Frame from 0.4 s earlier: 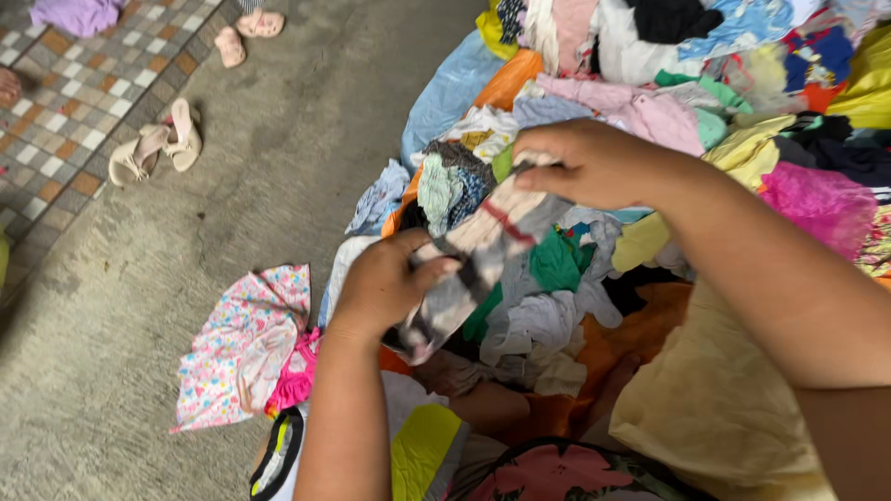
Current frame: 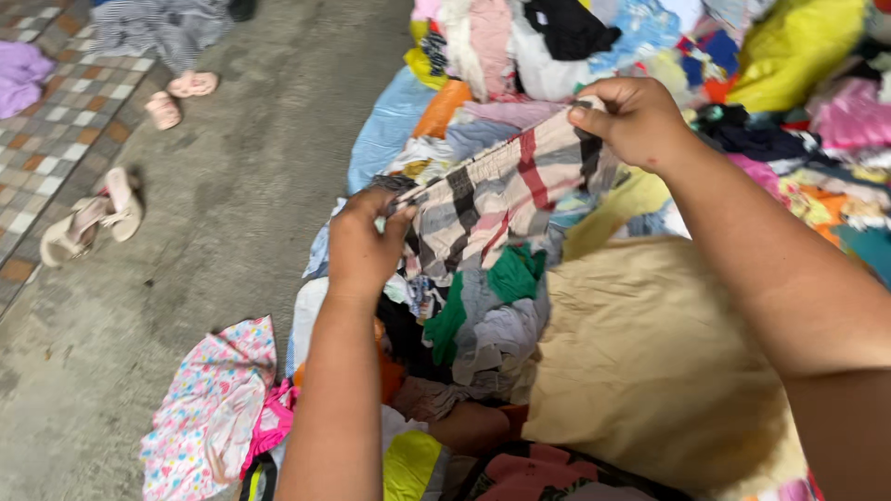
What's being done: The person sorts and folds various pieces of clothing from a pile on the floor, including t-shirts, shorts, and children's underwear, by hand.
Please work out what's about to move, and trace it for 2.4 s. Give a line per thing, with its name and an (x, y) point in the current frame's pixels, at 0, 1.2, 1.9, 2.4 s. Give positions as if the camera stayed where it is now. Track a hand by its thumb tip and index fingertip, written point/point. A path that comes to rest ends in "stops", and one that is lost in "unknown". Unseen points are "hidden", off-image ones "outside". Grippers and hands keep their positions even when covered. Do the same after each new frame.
beige plaid shorts: (504, 195) (612, 332) (557, 328) (672, 312)
plain khaki garment: (654, 362) (644, 450) (523, 197) (611, 391)
left hand: (410, 219)/(395, 221) (531, 331)/(541, 338) (466, 332)/(468, 329) (589, 306)/(558, 307)
right hand: (576, 119)/(580, 112) (701, 329)/(692, 330) (670, 354)/(647, 332) (770, 360)/(752, 330)

